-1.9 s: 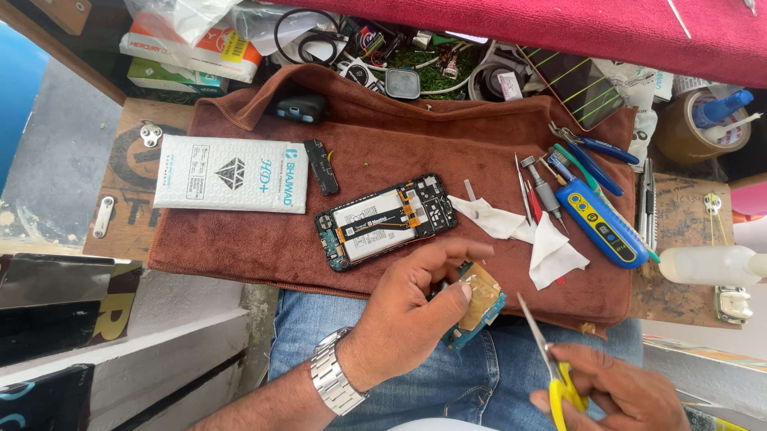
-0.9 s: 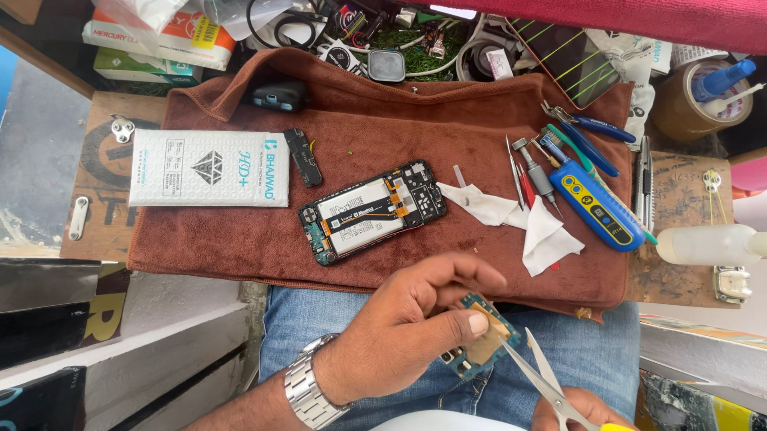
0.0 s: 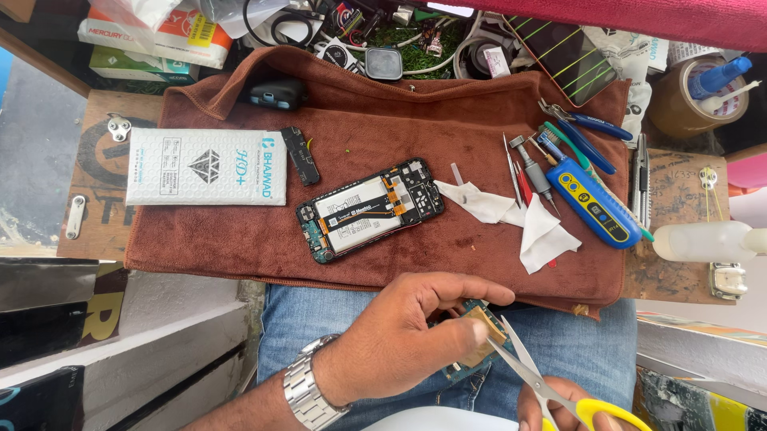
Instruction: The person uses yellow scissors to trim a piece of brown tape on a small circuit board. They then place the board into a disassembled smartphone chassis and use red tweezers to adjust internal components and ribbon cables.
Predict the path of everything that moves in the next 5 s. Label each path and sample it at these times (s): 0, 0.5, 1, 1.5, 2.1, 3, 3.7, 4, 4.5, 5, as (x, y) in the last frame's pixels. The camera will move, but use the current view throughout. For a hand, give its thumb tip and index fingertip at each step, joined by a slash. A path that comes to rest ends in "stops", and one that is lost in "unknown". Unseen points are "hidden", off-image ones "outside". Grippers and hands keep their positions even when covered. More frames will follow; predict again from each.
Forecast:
yellow-handled scissors: (542, 389) (535, 392) (536, 391) (536, 395) (539, 408) (551, 235) stops
small circuit board with brown tape: (473, 341) (476, 345) (477, 350) (480, 356) (480, 357) (452, 344) (453, 306) (451, 302) (465, 317) (486, 305)
left hand: (481, 333)/(509, 305) (488, 339)/(513, 301) (495, 353)/(522, 319) (499, 355)/(518, 311) (494, 356)/(517, 312) (482, 307)/(486, 318) (455, 274)/(470, 268) (447, 264)/(466, 264) (473, 304)/(480, 291) (476, 311)/(476, 269)
right hand: (601, 403)/(537, 418) (588, 406)/(528, 410) (594, 412)/(525, 418) (592, 412)/(526, 417) (578, 421)/(530, 428) (514, 318)/(495, 300) (701, 299)/(703, 297) (682, 306)/(702, 296) (492, 312)/(484, 297) (518, 289)/(498, 285)

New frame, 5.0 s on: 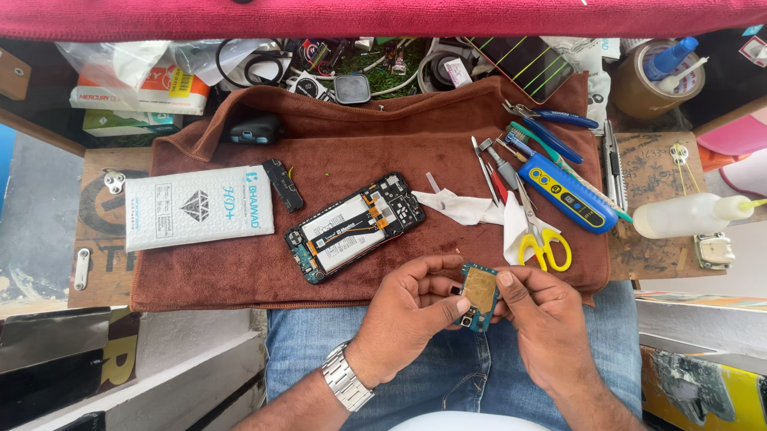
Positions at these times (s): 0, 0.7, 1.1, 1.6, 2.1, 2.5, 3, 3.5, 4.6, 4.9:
small circuit board with brown tape: (477, 297) (465, 300) (467, 301) (464, 296) (493, 263) (469, 236) (539, 234) (651, 229) (627, 217) (620, 215)
open smartphone chassis: (356, 227) (356, 227) (356, 227) (356, 227) (356, 227) (350, 220) (427, 242) (506, 238) (567, 311) (568, 307)
left hand: (465, 303)/(463, 264) (463, 300)/(438, 249) (461, 300)/(439, 249) (465, 310)/(439, 246) (452, 285)/(424, 228) (359, 263)/(322, 184) (440, 260)/(419, 232) (544, 230)/(533, 165) (663, 318)/(632, 243) (655, 314)/(627, 235)
right hand: (506, 278)/(488, 277) (494, 296)/(480, 286) (488, 284)/(469, 288) (476, 286)/(465, 290) (501, 269)/(498, 252) (468, 258)/(490, 208) (513, 267)/(517, 245) (737, 233)/(716, 204) (741, 239)/(718, 183) (748, 215)/(715, 195)

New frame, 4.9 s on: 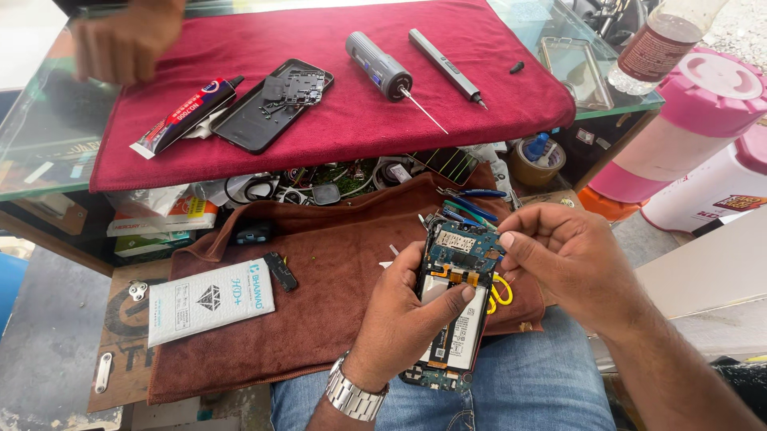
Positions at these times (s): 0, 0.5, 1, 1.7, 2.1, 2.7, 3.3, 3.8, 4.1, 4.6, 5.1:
small circuit board with brown tape: (464, 249) (438, 276) (427, 273) (480, 217) (445, 230) (439, 243) (436, 256) (438, 257) (441, 263) (444, 263) (462, 267)
open smartphone chassis: (452, 308) (336, 258) (357, 262) (404, 286) (408, 294) (408, 300) (406, 302) (411, 299) (420, 304) (430, 307) (453, 307)
left hand: (472, 290)/(460, 257) (328, 223)/(324, 213) (366, 242)/(364, 247) (413, 269)/(392, 207) (425, 283)/(402, 213) (424, 290)/(405, 218) (420, 279)/(412, 223) (427, 272)/(419, 226) (415, 258)/(429, 247) (414, 260)/(432, 249) (443, 297)/(450, 248)
right hand: (513, 236)/(504, 230) (457, 261)/(453, 266) (436, 293)/(439, 252) (506, 230)/(509, 211) (467, 248)/(473, 227) (473, 248)/(469, 239) (467, 252)/(459, 245) (466, 253)/(461, 246) (468, 258)/(463, 253) (463, 262)/(452, 259) (485, 265)/(475, 257)

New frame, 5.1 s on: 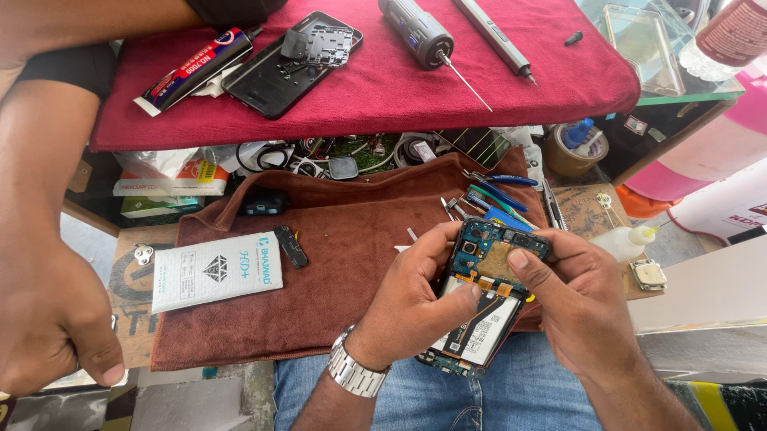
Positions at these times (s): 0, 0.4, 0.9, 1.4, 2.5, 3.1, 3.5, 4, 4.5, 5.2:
small circuit board with brown tape: (496, 256) (501, 260) (502, 262) (500, 263) (504, 259) (512, 259) (510, 260) (460, 233) (489, 256) (501, 266)
open smartphone chassis: (482, 299) (491, 298) (492, 299) (490, 300) (493, 299) (499, 300) (497, 299) (466, 286) (483, 290) (493, 284)
left hand: (475, 290)/(485, 235) (487, 283)/(497, 247) (491, 282)/(497, 253) (490, 283)/(495, 256) (494, 281)/(493, 252) (484, 284)/(499, 252) (478, 283)/(495, 255) (449, 257)/(461, 230) (498, 277)/(483, 245) (509, 285)/(485, 254)
right hand: (522, 256)/(509, 246) (526, 260)/(512, 252) (527, 262)/(512, 252) (523, 263)/(509, 251) (512, 281)/(504, 265) (516, 285)/(508, 263) (515, 288)/(508, 263) (540, 285)/(501, 252) (539, 280)/(521, 268) (538, 281)/(527, 270)

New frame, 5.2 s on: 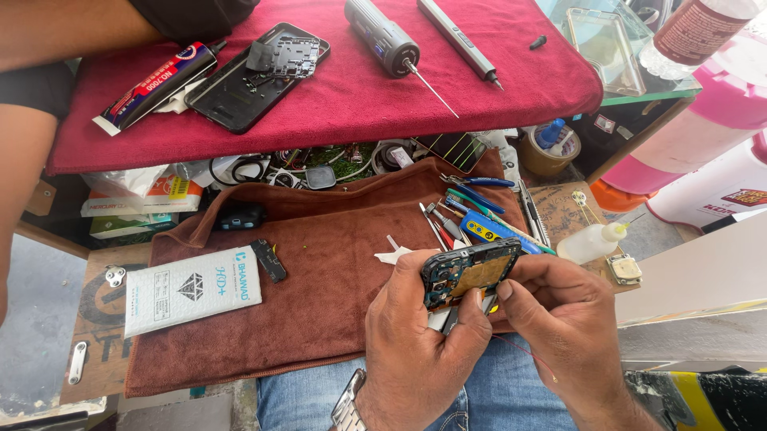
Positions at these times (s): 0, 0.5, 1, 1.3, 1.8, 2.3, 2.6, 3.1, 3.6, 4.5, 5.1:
yellow-handled scissors: hidden hidden (483, 282) (474, 271) (469, 274) (459, 278) (448, 283) stops
small circuit board with brown tape: (472, 272) (474, 274) (412, 231) (313, 210) (368, 216) (393, 228) (396, 227) (391, 225) (385, 221) (317, 207) (342, 209)
open smartphone chassis: (465, 291) (466, 293) (420, 274) (352, 250) (393, 264) (410, 277) (413, 277) (410, 275) (407, 272) (350, 255) (372, 260)
red tweezers: (442, 232) (442, 232) (442, 232) (442, 232) (442, 232) (430, 220) (423, 213) hidden hidden hidden hidden
left hand: (477, 293)/(453, 262) (478, 295)/(453, 262) (423, 253)/(407, 229) (335, 224)/(317, 210) (392, 251)/(367, 215) (424, 259)/(392, 223) (423, 256)/(394, 224) (418, 252)/(392, 222) (422, 262)/(383, 215) (358, 230)/(320, 201) (379, 238)/(341, 203)
right hand: (510, 285)/(500, 274) (510, 288)/(498, 275) (511, 264)/(493, 255) (497, 273)/(496, 268) (456, 251)/(458, 240) (448, 249)/(452, 231) (470, 219)/(468, 219) (466, 208)/(454, 206) (453, 261)/(466, 227) (409, 288)/(405, 235) (450, 253)/(440, 244)

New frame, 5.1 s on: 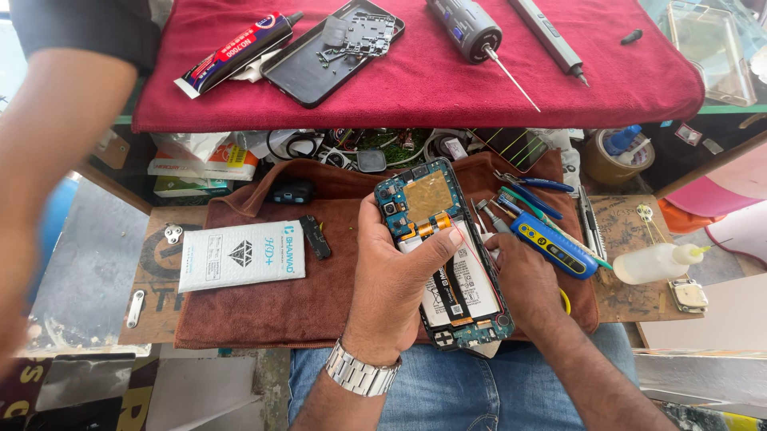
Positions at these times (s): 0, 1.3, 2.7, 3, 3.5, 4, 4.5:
small circuit board with brown tape: (419, 198) (454, 219) (498, 251) (500, 248) (498, 253) (523, 277) (541, 293)
open smartphone chassis: (445, 254) (470, 272) (497, 307) (501, 305) (497, 311) (516, 321) (531, 318)
red tweezers: hidden (554, 291) (556, 260) (613, 269) (682, 328) (702, 352) (723, 356)
left hand: (457, 232)/(416, 191) (484, 251)/(449, 206) (542, 284)/(497, 238) (548, 296)/(497, 237) (546, 286)/(496, 238) (571, 323)/(520, 259) (582, 341)/(533, 265)
right hand: (503, 255)/(493, 245) (516, 299)/(510, 293) (557, 283)/(558, 237) (637, 264)/(632, 245) (657, 318)/(644, 270) (645, 342)/(645, 317) (656, 352)/(655, 328)

